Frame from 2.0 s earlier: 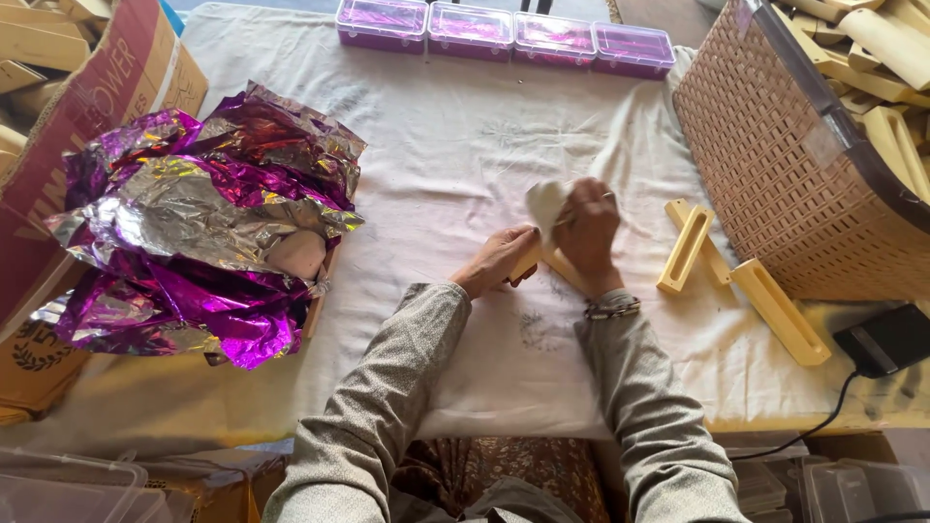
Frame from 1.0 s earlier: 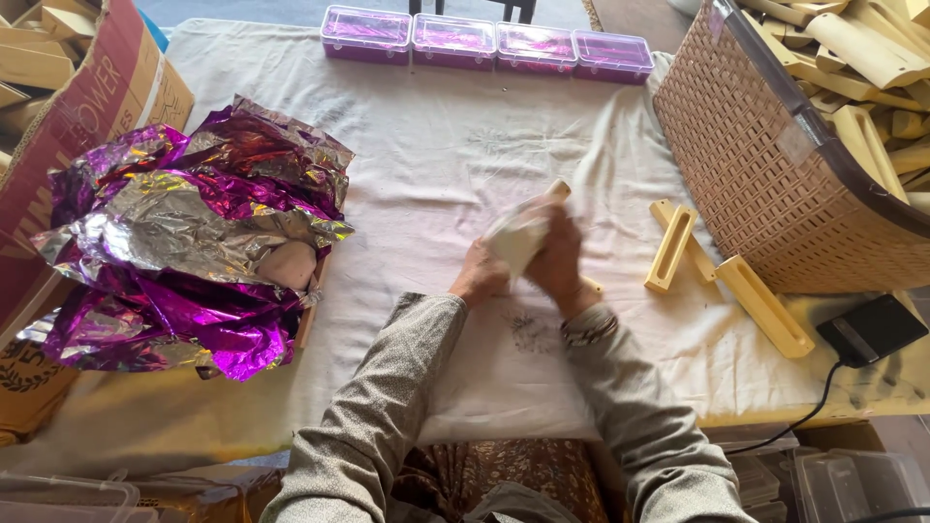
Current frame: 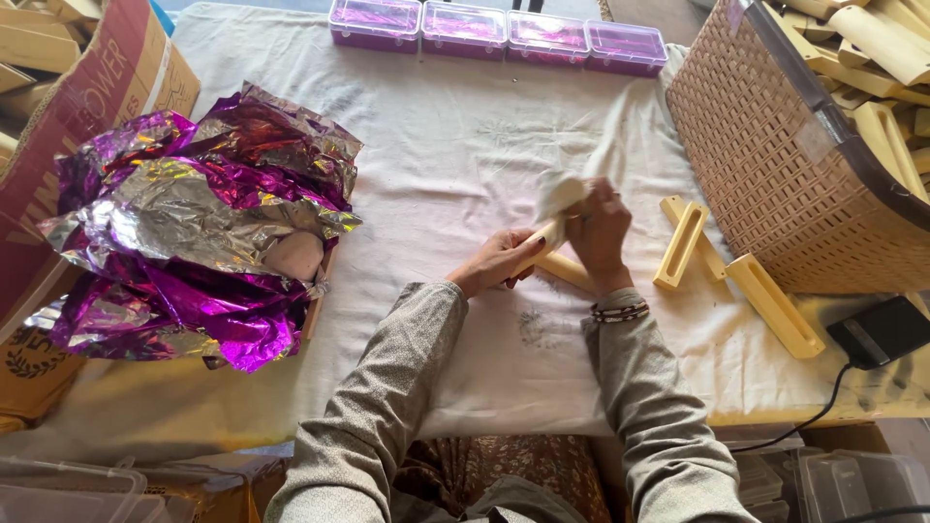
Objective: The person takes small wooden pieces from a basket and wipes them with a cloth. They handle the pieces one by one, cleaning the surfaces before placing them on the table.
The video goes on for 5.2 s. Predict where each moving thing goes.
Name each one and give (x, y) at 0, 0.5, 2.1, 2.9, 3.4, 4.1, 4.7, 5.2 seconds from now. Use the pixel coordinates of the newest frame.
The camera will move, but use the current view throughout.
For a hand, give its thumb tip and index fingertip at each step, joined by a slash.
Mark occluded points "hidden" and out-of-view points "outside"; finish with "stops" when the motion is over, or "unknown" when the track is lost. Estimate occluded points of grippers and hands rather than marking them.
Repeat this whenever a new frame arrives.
white wiping cloth: (561, 200) (496, 238) (497, 233) (565, 201) (510, 231) (552, 214) (595, 175) (571, 198)
slotted wooden piece: (545, 235) (552, 214) (557, 216) (537, 231) (553, 211) (470, 193) stops
slotted wooden piece: (568, 272) (568, 272) (568, 272) (568, 272) (568, 272) (568, 272) (531, 228) (541, 238)
left hand: (540, 242)/(541, 255) (528, 226)/(539, 244) (513, 235)/(518, 233) (520, 226)/(523, 230) (528, 252)/(521, 235) (496, 214)/(488, 187) (522, 243)/(512, 229) (528, 239)/(523, 238)
right hand: (570, 199)/(574, 191) (506, 221)/(511, 211) (501, 225)/(511, 216) (556, 198)/(573, 190) (498, 238)/(506, 211) (552, 228)/(557, 191) (590, 183)/(595, 172) (568, 190)/(581, 190)

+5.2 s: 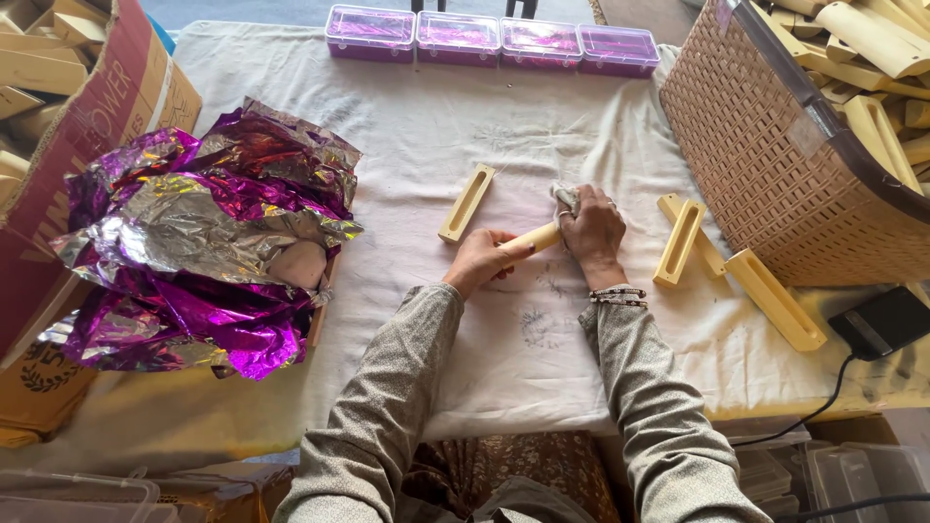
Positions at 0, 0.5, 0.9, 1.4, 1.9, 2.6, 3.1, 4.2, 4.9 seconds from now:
white wiping cloth: (567, 200) (534, 211) (514, 239) (601, 185) (598, 200) (544, 204) (601, 186) (564, 202) (517, 217)
slotted wooden piece: (466, 202) (466, 202) (466, 202) (466, 202) (466, 202) (526, 211) (542, 227) (493, 210) (487, 216)
slotted wooden piece: (536, 240) (528, 234) (555, 227) (537, 214) (549, 230) (523, 252) (523, 252) (532, 234) (529, 247)
left hand: (525, 242)/(520, 242) (510, 231)/(520, 234) (530, 255)/(522, 247) (516, 230)/(520, 232) (519, 233)/(526, 240) (498, 214)/(506, 211) (511, 226)/(523, 229) (533, 267)/(522, 232) (518, 237)/(518, 227)
right hand: (563, 193)/(576, 193) (528, 207)/(537, 200) (521, 217)/(530, 216) (594, 185)/(599, 191) (587, 187)/(596, 194) (544, 206)/(550, 204) (600, 184)/(599, 192) (562, 214)/(568, 195) (521, 208)/(533, 207)

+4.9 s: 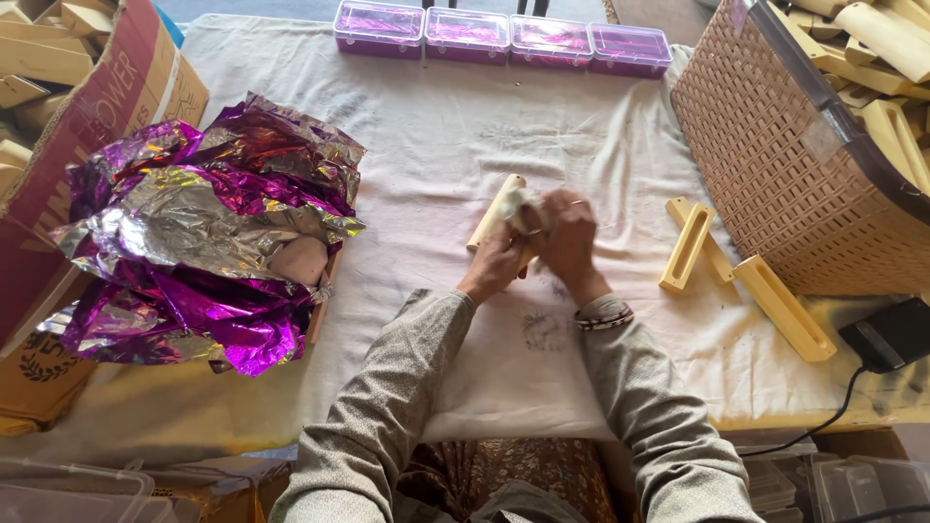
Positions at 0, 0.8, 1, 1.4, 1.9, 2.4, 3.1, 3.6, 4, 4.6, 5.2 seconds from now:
white wiping cloth: (523, 214) (561, 196) (608, 184) (595, 188) (587, 190) (571, 199) (566, 184) (545, 197) (524, 215) (568, 191) (586, 185)
slotted wooden piece: (496, 212) (496, 212) (498, 208) (510, 221) (514, 201) (542, 241) (545, 241) (489, 198) (476, 206) (535, 222) (550, 230)
left hand: (523, 234)/(524, 224) (525, 230)/(524, 204) (509, 216)/(506, 202) (502, 240)/(489, 218) (508, 224)/(499, 218) (523, 229)/(532, 241) (530, 231)/(535, 238) (507, 218)/(495, 184) (475, 200)/(473, 194) (522, 225)/(530, 231) (520, 229)/(527, 241)
right hand: (528, 205)/(539, 203) (568, 183)/(578, 201) (619, 173)/(616, 194) (609, 177)/(608, 193) (599, 180)/(598, 194) (587, 185)/(587, 202) (588, 186)/(592, 205) (558, 197)/(561, 201) (514, 234)/(527, 198) (568, 198)/(583, 184) (598, 185)/(600, 201)

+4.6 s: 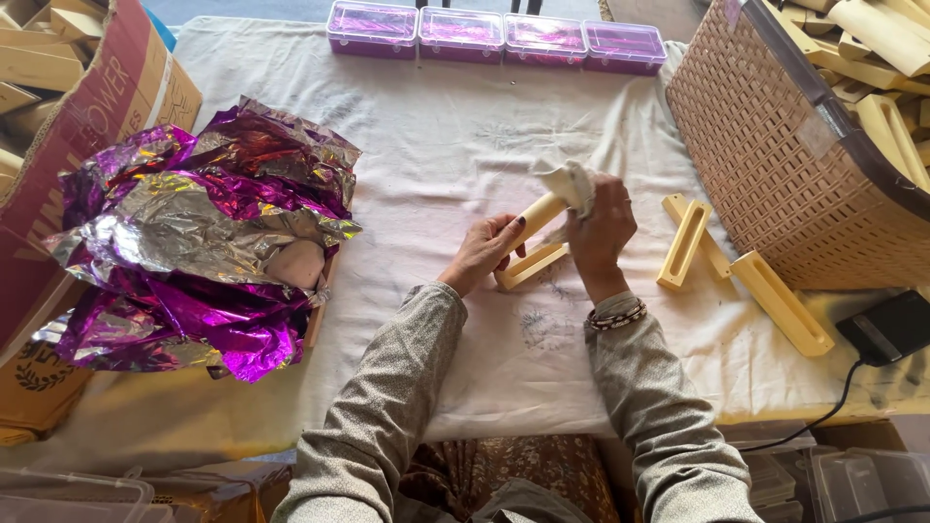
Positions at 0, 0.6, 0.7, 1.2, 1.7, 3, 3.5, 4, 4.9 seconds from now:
white wiping cloth: (567, 186) (585, 180) (607, 174) (583, 197) (493, 222) (579, 203) (582, 200) (658, 225) (636, 214)
slotted wooden piece: (535, 218) (550, 226) (527, 193) (484, 214) (484, 214) (479, 205) (462, 202) (426, 193) (422, 191)
slotted wooden piece: (536, 261) (536, 261) (536, 261) (548, 252) (541, 214) (496, 212) (485, 198) (451, 199) (443, 199)
slotted wooden piece: (683, 244) (683, 244) (683, 244) (683, 244) (683, 244) (683, 244) (683, 244) (632, 230) (549, 207)
left hand: (521, 221)/(530, 227) (519, 225)/(527, 237) (501, 213)/(509, 218) (545, 268)/(534, 242) (517, 230)/(522, 241) (493, 231)/(472, 201) (470, 219)/(464, 196) (472, 210)/(466, 185) (505, 241)/(507, 197)
right hand: (567, 192)/(581, 179) (596, 179)/(599, 196) (618, 175)/(615, 192) (585, 207)/(607, 192) (506, 217)/(517, 213) (604, 178)/(602, 194) (607, 176)/(608, 192) (670, 225)/(700, 203) (657, 219)/(667, 204)

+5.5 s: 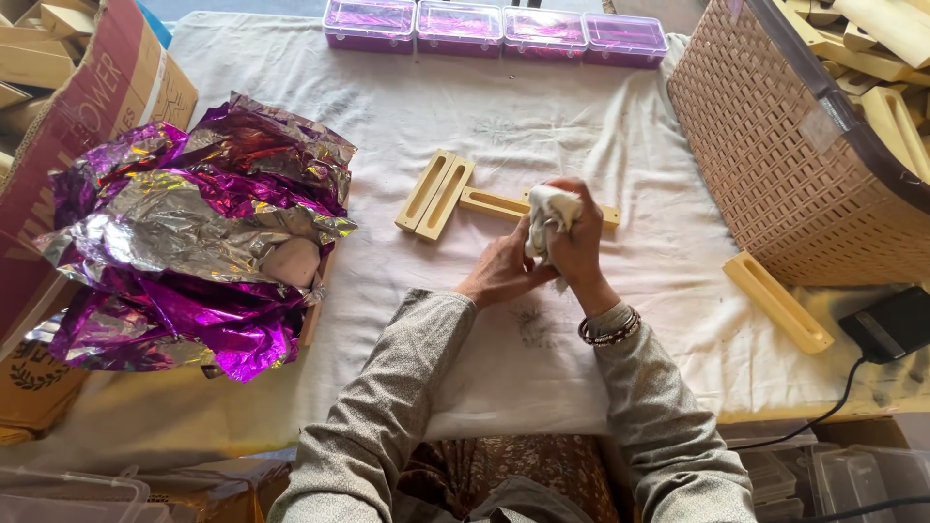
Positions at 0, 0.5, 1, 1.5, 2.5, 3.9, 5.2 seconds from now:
white wiping cloth: (551, 216) (511, 216) (570, 210) (580, 186) (607, 185) (614, 189) (537, 217)
slotted wooden piece: (506, 206) (506, 206) (507, 216) (499, 196) (535, 205) (541, 231) (466, 211)
slotted wooden piece: (574, 212) (574, 212) (574, 212) (574, 212) (574, 212) (574, 212) (522, 224)
left hand: (556, 264)/(535, 207) (503, 217)/(513, 220) (499, 234)/(488, 198) (482, 202)/(489, 210) (523, 227)/(528, 236) (526, 235)/(536, 229) (505, 238)/(497, 200)
right hand: (552, 208)/(552, 186) (497, 239)/(509, 191) (565, 229)/(584, 190) (570, 194)/(585, 177) (598, 174)/(613, 166) (605, 172)/(606, 176) (530, 237)/(537, 208)

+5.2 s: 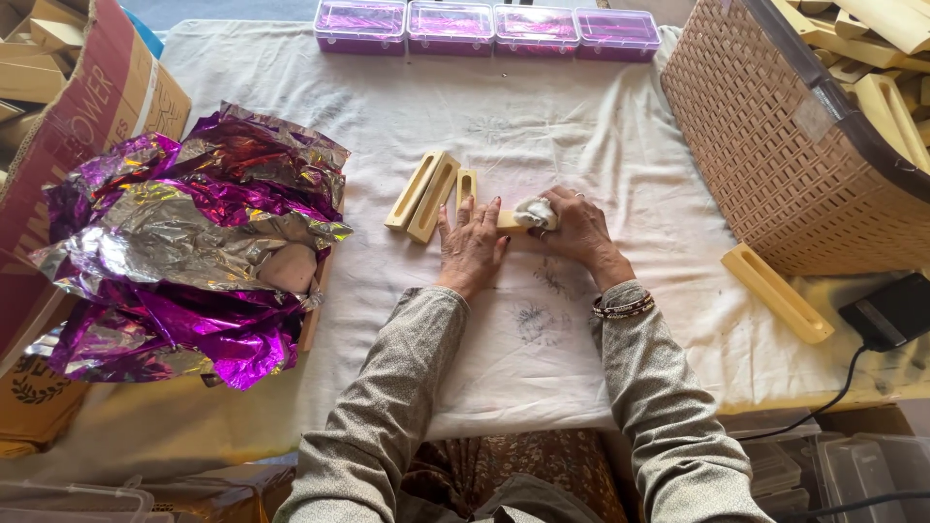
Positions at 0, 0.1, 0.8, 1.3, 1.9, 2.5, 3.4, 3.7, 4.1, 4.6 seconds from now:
white wiping cloth: (535, 214) (534, 216) (532, 202) (506, 223) (580, 192) (545, 203) (525, 208) (584, 185) (549, 197) (513, 218)
slotted wooden piece: (519, 221) (518, 226) (522, 227) (541, 213) (533, 218) (523, 231) (518, 226) (527, 220) (524, 221) (537, 222)
left hand: (504, 235)/(494, 197) (510, 241)/(494, 215) (516, 246)/(500, 234) (511, 225)/(514, 240) (523, 220)/(528, 220) (520, 242)/(497, 190) (510, 229)/(507, 212) (518, 238)/(497, 199) (511, 229)/(500, 208) (520, 239)/(508, 243)
right hand: (529, 233)/(535, 204) (528, 241)/(532, 209) (518, 200)/(536, 198) (512, 208)/(524, 193) (565, 185)/(575, 177) (534, 191)/(544, 188) (515, 209)/(531, 201) (566, 180)/(581, 180) (530, 197)/(550, 191) (503, 217)/(519, 206)

